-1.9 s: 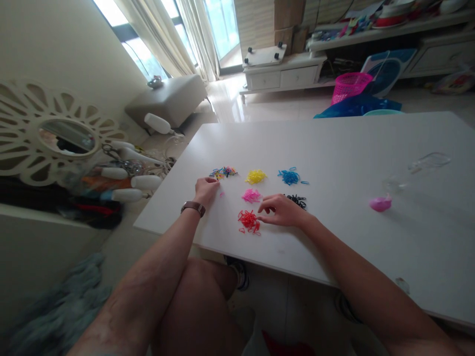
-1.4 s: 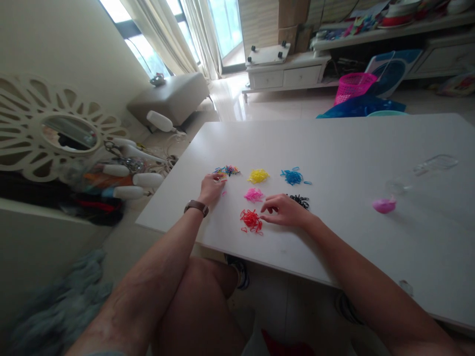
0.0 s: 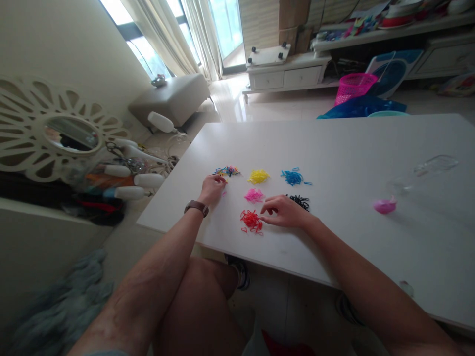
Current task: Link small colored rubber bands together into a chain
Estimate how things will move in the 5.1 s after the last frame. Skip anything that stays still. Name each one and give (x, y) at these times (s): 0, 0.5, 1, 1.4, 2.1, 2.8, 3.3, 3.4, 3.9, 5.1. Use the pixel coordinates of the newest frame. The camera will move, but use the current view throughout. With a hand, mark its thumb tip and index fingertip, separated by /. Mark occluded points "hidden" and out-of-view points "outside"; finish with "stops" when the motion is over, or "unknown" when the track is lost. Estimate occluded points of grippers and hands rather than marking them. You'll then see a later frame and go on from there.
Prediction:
yellow rubber band: (227, 180) (226, 180) (226, 180) (227, 179) (232, 178) (238, 178) (264, 191) stops
left hand: (224, 184)/(225, 182) (219, 185)/(223, 181) (221, 182)/(223, 181) (224, 181)/(225, 181) (232, 182)/(233, 181) (239, 180)/(238, 180) (265, 195)/(261, 193) (266, 194)/(263, 192) (263, 189)/(261, 189) (267, 190)/(262, 191)
right hand: (262, 218)/(264, 219) (261, 218)/(264, 219) (262, 218)/(264, 219) (262, 218)/(263, 219) (262, 218)/(264, 218) (263, 210)/(264, 212) (267, 193)/(265, 191) (268, 192)/(266, 193) (272, 189)/(270, 192) (271, 190)/(271, 195)

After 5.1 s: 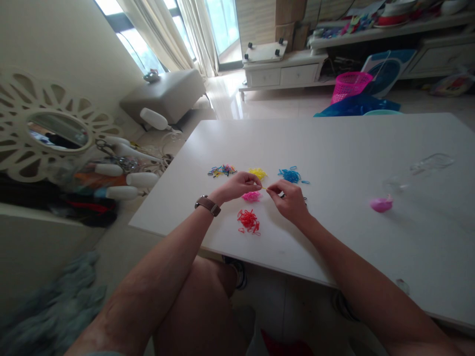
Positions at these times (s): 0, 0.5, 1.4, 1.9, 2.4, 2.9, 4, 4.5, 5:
red rubber band: hidden hidden (271, 184) (268, 183) (271, 180) (272, 182) (256, 213) hidden hidden
left hand: (264, 189)/(260, 190) (264, 180)/(261, 182) (265, 161)/(270, 182) (276, 169)/(275, 190) (271, 177)/(265, 182) (272, 182)/(267, 183) (254, 168)/(258, 171) (264, 173)/(267, 176) (246, 171)/(248, 169)
right hand: (269, 190)/(269, 194) (273, 186)/(272, 186) (272, 187)/(270, 188) (271, 187)/(268, 189) (277, 183)/(275, 186) (276, 184)/(274, 187) (257, 215)/(256, 218) (258, 203)/(253, 195) (260, 203)/(255, 197)

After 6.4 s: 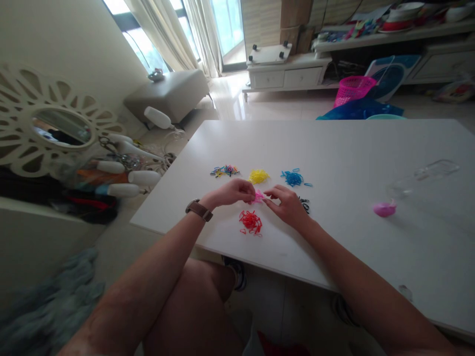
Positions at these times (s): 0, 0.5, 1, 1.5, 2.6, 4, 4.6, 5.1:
left hand: (255, 200)/(253, 199) (266, 199)/(261, 196) (262, 199)/(261, 196) (259, 195)/(258, 188) (225, 182)/(226, 178) (218, 182)/(221, 178) (219, 180)/(219, 175) (220, 176)/(217, 178)
right hand: (265, 199)/(263, 198) (267, 198)/(263, 200) (270, 197)/(268, 200) stops

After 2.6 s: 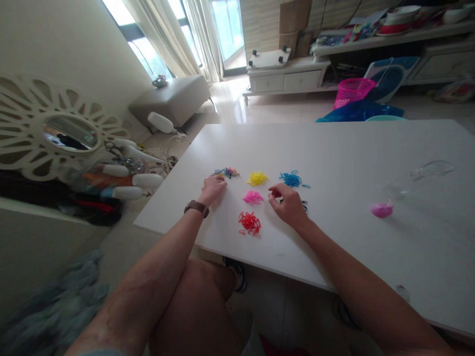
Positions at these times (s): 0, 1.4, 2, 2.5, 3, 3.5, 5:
yellow rubber band: hidden hidden hidden (220, 179) (248, 184) (267, 189) (267, 187)
left hand: (225, 184)/(226, 180) (218, 184)/(221, 181) (219, 182)/(220, 178) (221, 179)/(218, 180) (249, 184)/(247, 185) (270, 189)/(267, 189) (257, 186)/(259, 180)

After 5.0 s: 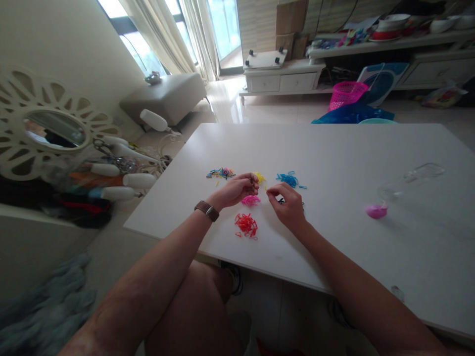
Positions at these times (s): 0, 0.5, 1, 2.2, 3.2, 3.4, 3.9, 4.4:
yellow rubber band: (264, 188) (266, 188) (264, 188) (248, 179) hidden hidden hidden hidden
left hand: (254, 187)/(256, 182) (265, 189)/(267, 188) (264, 188)/(260, 190) (250, 178)/(247, 178) (266, 199)/(272, 184) (265, 201)/(270, 186) (265, 194)/(262, 193) (261, 191)/(259, 192)
right hand: (270, 193)/(268, 197) (269, 192)/(267, 195) (270, 192)/(269, 196) (270, 191)/(270, 193) (265, 195)/(257, 192) (263, 197)/(260, 198) (268, 192)/(267, 196) (267, 193)/(267, 199)

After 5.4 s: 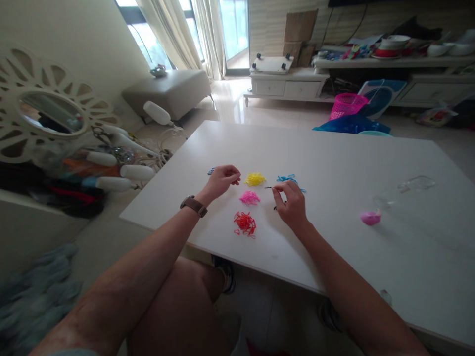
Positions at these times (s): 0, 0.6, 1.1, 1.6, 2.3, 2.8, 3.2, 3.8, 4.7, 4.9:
black rubber band: (269, 188) (294, 192) (303, 210) hidden hidden hidden hidden hidden hidden hidden
yellow rubber band: hidden hidden hidden (226, 180) (253, 174) hidden hidden hidden hidden hidden
left hand: (242, 176)/(240, 177) (219, 186)/(219, 183) (222, 184)/(222, 183) (230, 191)/(229, 183) (254, 173)/(253, 171) (222, 176)/(223, 171) (223, 170)/(222, 167) (215, 163)/(214, 160) (216, 165)/(213, 164) (216, 167)/(214, 164)
right hand: (276, 190)/(273, 193) (296, 194)/(294, 194) (305, 211)/(304, 212) (304, 211)/(302, 208) (312, 211)/(309, 209) stops

